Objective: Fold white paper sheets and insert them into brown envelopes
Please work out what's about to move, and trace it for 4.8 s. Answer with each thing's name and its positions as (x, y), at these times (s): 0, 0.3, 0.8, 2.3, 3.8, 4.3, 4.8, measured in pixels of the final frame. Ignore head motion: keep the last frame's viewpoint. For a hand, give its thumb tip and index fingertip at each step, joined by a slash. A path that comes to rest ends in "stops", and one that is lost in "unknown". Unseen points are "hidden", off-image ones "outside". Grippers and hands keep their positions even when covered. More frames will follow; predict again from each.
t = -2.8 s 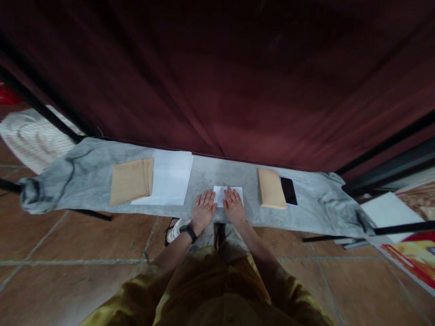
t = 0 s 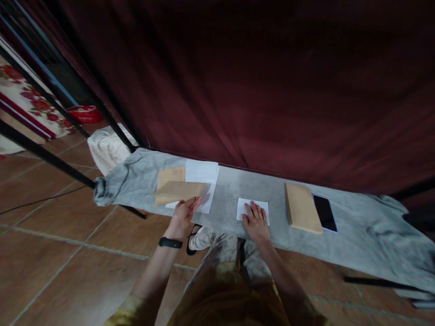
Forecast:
brown envelope: (182, 192) (208, 195) (212, 199) (213, 199) (208, 200) (208, 199) (228, 228)
left hand: (196, 200)/(194, 199) (228, 206)/(226, 205) (234, 211)/(234, 214) (244, 229)/(245, 213) (233, 223)/(235, 211) (231, 223)/(234, 210) (231, 238)/(236, 217)
right hand: (246, 216)/(247, 205) (245, 215)/(247, 205) (245, 215)/(247, 204) (266, 220)/(266, 210) unknown

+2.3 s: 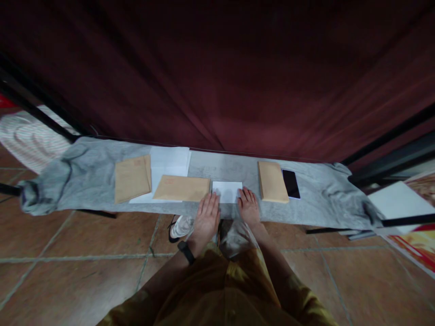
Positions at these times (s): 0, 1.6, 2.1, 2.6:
brown envelope: (181, 188) (177, 190) (176, 188) (197, 215)
left hand: (218, 212)/(218, 197) (207, 208)/(209, 196) (205, 209)/(207, 196) (205, 223)/(208, 202)

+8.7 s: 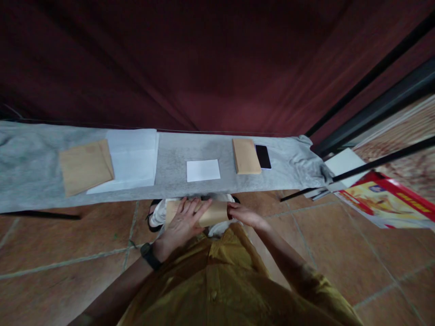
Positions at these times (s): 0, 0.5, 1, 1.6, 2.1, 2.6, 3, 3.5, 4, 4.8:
folded white paper: (203, 170) (203, 170) (203, 170) (203, 170) (203, 169) (203, 170) (202, 171) (203, 170) (222, 170) (220, 186)
brown envelope: (198, 213) (195, 210) (187, 209) (183, 209) (181, 207) (178, 206) (177, 206) (175, 206) (171, 200) (170, 194)
left hand: (203, 224)/(211, 202) (198, 221)/(203, 197) (193, 220)/(195, 193) (190, 220)/(188, 194) (190, 217)/(182, 192) (187, 216)/(177, 191) (186, 215)/(175, 191) (185, 215)/(173, 191) (182, 210)/(170, 186) (180, 203)/(178, 180)
right hand: (225, 211)/(219, 208) (220, 208)/(215, 211) (217, 206)/(211, 208) (220, 171)/(222, 168) (216, 171)/(221, 168) (214, 172)/(220, 169) (213, 172)/(220, 169) (214, 174)/(215, 172) (233, 176)/(231, 172) (234, 185)/(230, 186)

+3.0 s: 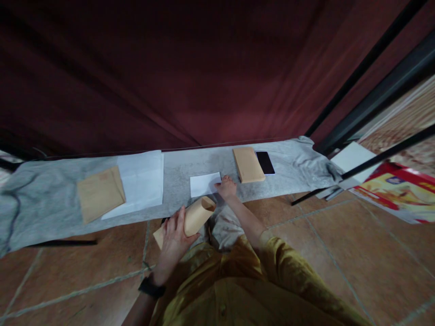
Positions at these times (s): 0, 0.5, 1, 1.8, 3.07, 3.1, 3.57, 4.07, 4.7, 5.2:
folded white paper: (206, 185) (207, 183) (224, 182) (224, 198) (226, 196) (226, 196) (227, 190) (227, 184) hidden hidden
brown envelope: (186, 223) (184, 223) (179, 217) (178, 211) (196, 197) (196, 196) (200, 192) (201, 186) (199, 188) (199, 189)
left hand: (196, 231)/(182, 207) (194, 231)/(181, 208) (191, 226)/(177, 204) (188, 219)/(184, 197) (197, 206)/(204, 185) (198, 205)/(205, 184) (202, 204)/(208, 182) (201, 201)/(202, 199) (209, 201)/(205, 200) (215, 205)/(210, 203)
right hand: (218, 184)/(224, 179) (219, 185)/(220, 183) (237, 186)/(235, 182) (239, 195)/(235, 197) (224, 197)/(222, 201) (224, 197)/(221, 201) (223, 193)/(220, 195) (222, 189)/(218, 188) (221, 192)/(216, 193) (221, 192)/(219, 191)

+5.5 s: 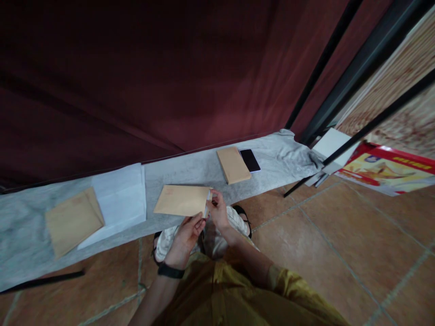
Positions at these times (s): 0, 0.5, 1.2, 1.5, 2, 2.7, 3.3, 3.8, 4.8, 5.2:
brown envelope: (183, 201) (181, 199) (187, 193) (188, 189) (190, 184) stops
left hand: (204, 215)/(199, 213) (204, 217)/(198, 209) (201, 215)/(194, 209) (196, 210)/(184, 200) (184, 208)/(182, 198) (182, 209)/(186, 202) (179, 212)/(188, 205) (186, 212)/(187, 205) (181, 206)/(185, 203) (202, 219)/(200, 206)
right hand: (208, 201)/(210, 193) (205, 202)/(206, 203) (206, 198)/(208, 201) (204, 197)/(207, 198) (201, 201)/(204, 205) (200, 204)/(194, 199) (200, 203)/(196, 201) stops

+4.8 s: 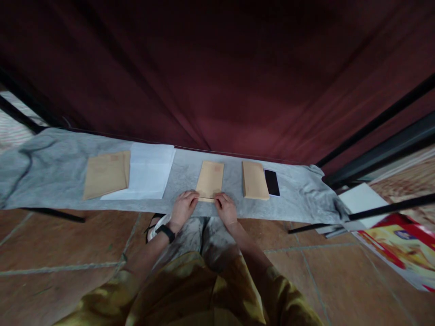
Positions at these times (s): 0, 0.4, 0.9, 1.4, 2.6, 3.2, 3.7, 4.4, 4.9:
left hand: (197, 198)/(200, 197) (212, 219)/(214, 206) (210, 217)/(213, 205) (206, 215)/(208, 202) (203, 216)/(209, 202) (205, 216)/(206, 201) (201, 198)/(200, 196) (200, 195)/(194, 184) (200, 193)/(195, 186)
right hand: (216, 201)/(213, 200) (217, 200)/(213, 200) (211, 213)/(210, 202) (210, 216)/(211, 203) (213, 219)/(216, 203) (207, 214)/(211, 201) (217, 201)/(218, 196) (219, 196)/(219, 195) (219, 195)/(219, 195)

